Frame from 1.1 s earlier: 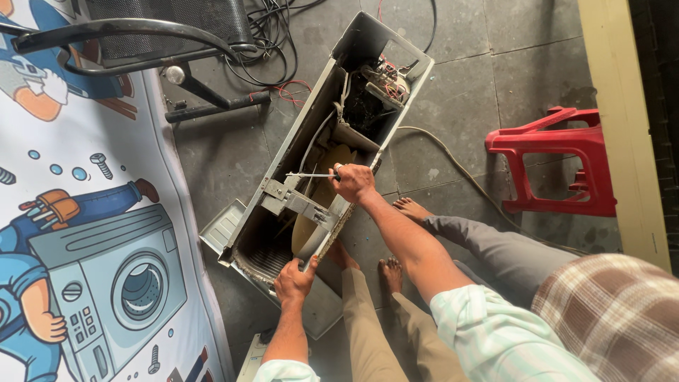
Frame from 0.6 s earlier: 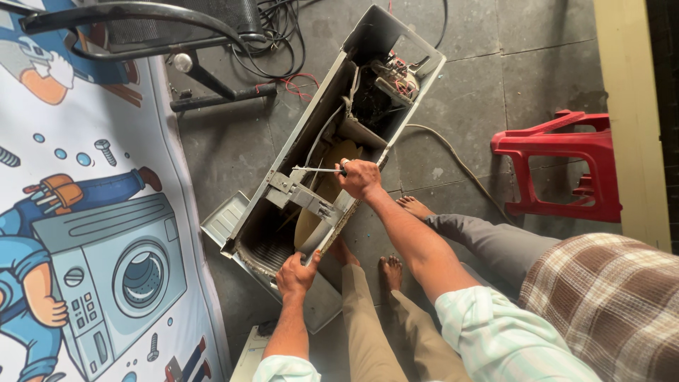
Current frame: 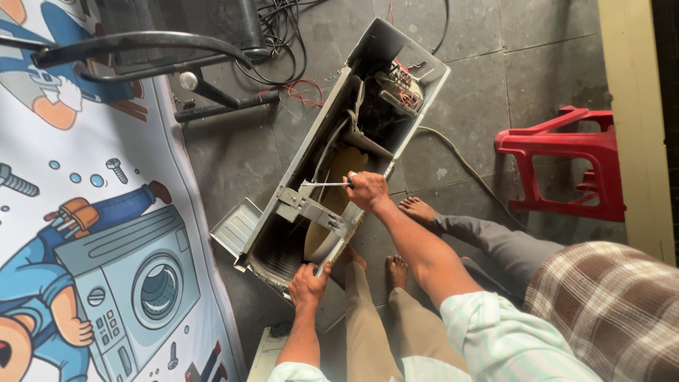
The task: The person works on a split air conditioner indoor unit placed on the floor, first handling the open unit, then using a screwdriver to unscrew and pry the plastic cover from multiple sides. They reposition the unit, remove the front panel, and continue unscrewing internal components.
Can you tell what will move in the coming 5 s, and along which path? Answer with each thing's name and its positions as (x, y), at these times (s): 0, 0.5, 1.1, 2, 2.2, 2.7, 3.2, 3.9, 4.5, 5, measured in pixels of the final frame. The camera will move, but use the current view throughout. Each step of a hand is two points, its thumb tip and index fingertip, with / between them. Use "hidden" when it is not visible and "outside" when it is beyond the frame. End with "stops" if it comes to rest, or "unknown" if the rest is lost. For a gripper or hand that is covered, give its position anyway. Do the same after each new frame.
green-handled screwdriver: (334, 185) (334, 186) (335, 191) (405, 19) (394, 20) (388, 19) (324, 42) stops
open air conditioner unit: (337, 162) (341, 165) (339, 173) (336, 171) (338, 170) (328, 179) (334, 186) (358, 152) (361, 140) (365, 130)
left hand: (331, 262)/(315, 262) (332, 262)/(316, 263) (326, 259)/(307, 258) (396, 129)/(350, 149) (409, 117)/(352, 149) (418, 116)/(355, 149) (417, 113)/(352, 145) (404, 116)/(377, 175) (407, 107)/(405, 112) (419, 86)/(417, 93)
right hand: (339, 175)/(348, 179) (339, 177)/(349, 182) (335, 186)/(343, 184) (391, 15)/(404, 18) (389, 18)/(401, 19) (379, 18)/(393, 8) (320, 52)/(327, 36) stops

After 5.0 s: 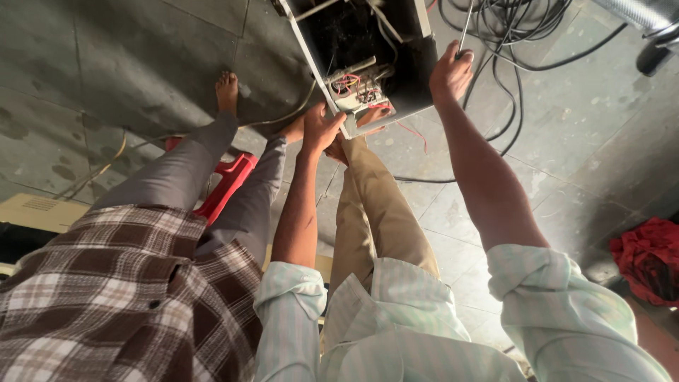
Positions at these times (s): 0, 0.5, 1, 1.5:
green-handled screwdriver: (464, 36) (464, 36) (462, 40) (399, 98)
open air conditioner unit: (345, 13) (345, 12) (345, 12) outside
left hand: (348, 107)/(342, 103) (349, 108)/(342, 99) (348, 96)/(332, 84) (345, 85)/(328, 84)
right hand: (459, 23)/(460, 42) (460, 24)/(461, 41) (463, 28)/(469, 31) (406, 116)/(415, 108)

